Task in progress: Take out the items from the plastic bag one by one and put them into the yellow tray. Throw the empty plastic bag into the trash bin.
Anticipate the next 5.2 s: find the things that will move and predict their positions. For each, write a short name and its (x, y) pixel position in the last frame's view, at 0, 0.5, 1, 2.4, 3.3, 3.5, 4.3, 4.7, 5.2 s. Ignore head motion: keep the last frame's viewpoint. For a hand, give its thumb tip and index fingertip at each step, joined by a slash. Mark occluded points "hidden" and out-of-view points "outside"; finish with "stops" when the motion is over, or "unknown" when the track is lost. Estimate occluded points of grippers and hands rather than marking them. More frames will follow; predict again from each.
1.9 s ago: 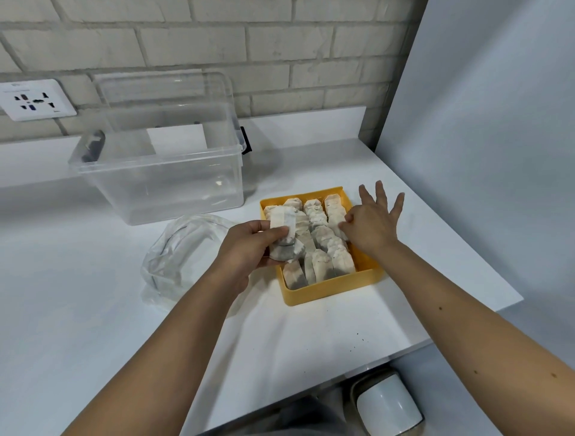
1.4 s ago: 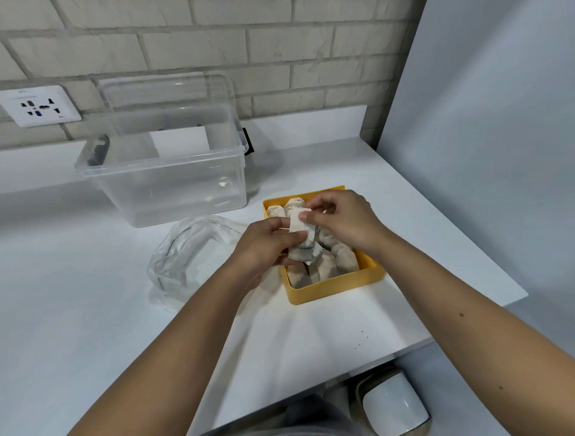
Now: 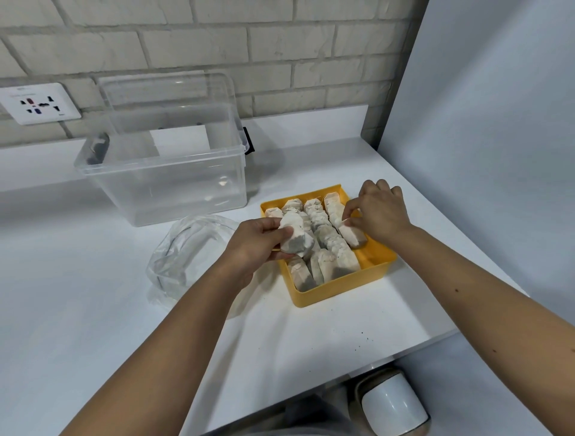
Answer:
clear plastic bag: (192, 257) (192, 257) (192, 257) (192, 257) (207, 270) (207, 270) (204, 257) (204, 261) (184, 248)
white tea bag: (351, 234) (357, 247) (357, 247) hidden hidden hidden hidden hidden hidden
white tea bag: (296, 234) (307, 232) (328, 232) (363, 261) (361, 252) stops
left hand: (292, 230)/(295, 226) (306, 229)/(300, 222) (310, 227)/(309, 227) (325, 235)/(328, 223) (184, 244)/(185, 232) (177, 268)/(188, 244) (157, 251)/(170, 204) (154, 247)/(176, 233) (254, 212)/(250, 200)
right hand: (342, 217)/(345, 214) (334, 207)/(336, 199) (342, 212)/(345, 214) (363, 253)/(370, 253) (242, 244)/(235, 239) (214, 265)/(202, 266) (225, 226)/(224, 197) (246, 227)/(240, 221) (335, 199)/(335, 192)

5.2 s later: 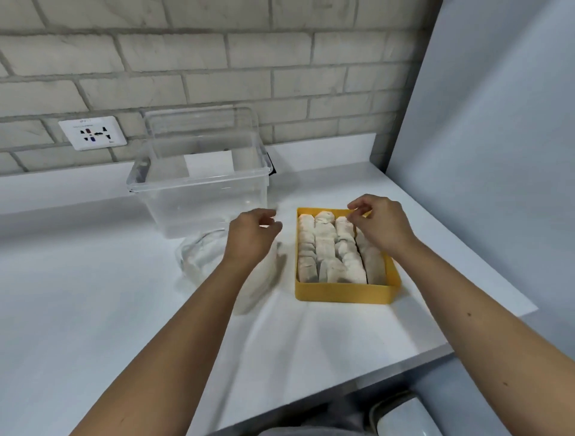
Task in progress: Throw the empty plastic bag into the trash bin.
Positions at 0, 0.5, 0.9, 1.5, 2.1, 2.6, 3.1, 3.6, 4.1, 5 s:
yellow tray: (345, 256) (344, 256) (341, 249) (329, 202) (320, 193) (315, 191) (316, 187) stops
clear plastic bag: (220, 265) (220, 265) (220, 265) (220, 265) (220, 265) (220, 265) (220, 265) (220, 265) (240, 273) (252, 274)
left hand: (278, 224)/(274, 214) (295, 247)/(299, 256) (298, 243)/(300, 245) (299, 200)/(297, 205) (287, 185)/(286, 179) (284, 182)/(284, 177) (289, 183)/(289, 179) (265, 205)/(267, 198) (245, 300)/(225, 227) (238, 298)/(242, 235)
right hand: (349, 214)/(349, 208) (388, 246)/(387, 254) (386, 236)/(382, 240) (366, 187)/(359, 189) (350, 174)/(349, 174) (349, 169)/(345, 171) (354, 171)/(349, 166) (302, 203)/(302, 196) (258, 271)/(260, 229) (276, 252)/(277, 248)

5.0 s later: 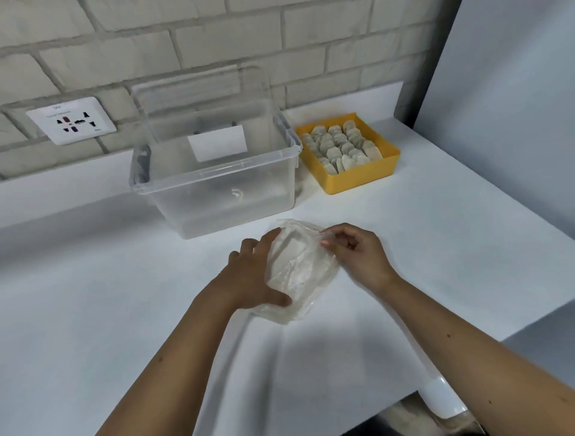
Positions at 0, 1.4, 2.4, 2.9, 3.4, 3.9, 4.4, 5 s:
clear plastic bag: (296, 270) outside (477, 387) (450, 386) (453, 393) (433, 394) (434, 393) (439, 392)
left hand: (290, 301)/(279, 227) outside (458, 390)/(456, 385) (439, 385)/(442, 381) (438, 370)/(438, 369) (430, 364)/(426, 376) (426, 367)/(423, 376) (431, 369)/(434, 365)
right hand: (322, 243)/(322, 237) outside (492, 406)/(491, 396) (462, 406)/(458, 388) (461, 404)/(469, 401) (447, 407)/(443, 407) (441, 414)/(440, 408) (455, 414)/(436, 397)

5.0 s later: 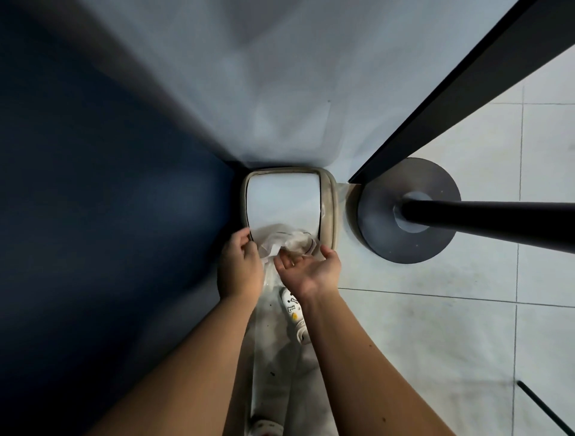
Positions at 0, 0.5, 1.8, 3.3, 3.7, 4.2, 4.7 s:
clear plastic bag: (283, 247) (279, 250) (271, 256) (298, 256) (274, 261) (279, 261) hidden
left hand: (246, 242)/(249, 226) (255, 253)/(260, 265) (269, 280)/(272, 263) (267, 238)/(294, 246) (261, 253)/(271, 252) (262, 267)/(276, 264) (267, 256)/(282, 253)
right hand: (316, 244)/(292, 244) (331, 234)/(292, 232) (272, 260)/(285, 254) (297, 292)/(294, 266) (272, 285)/(283, 252) (291, 296)/(284, 273) (275, 280)/(281, 257)

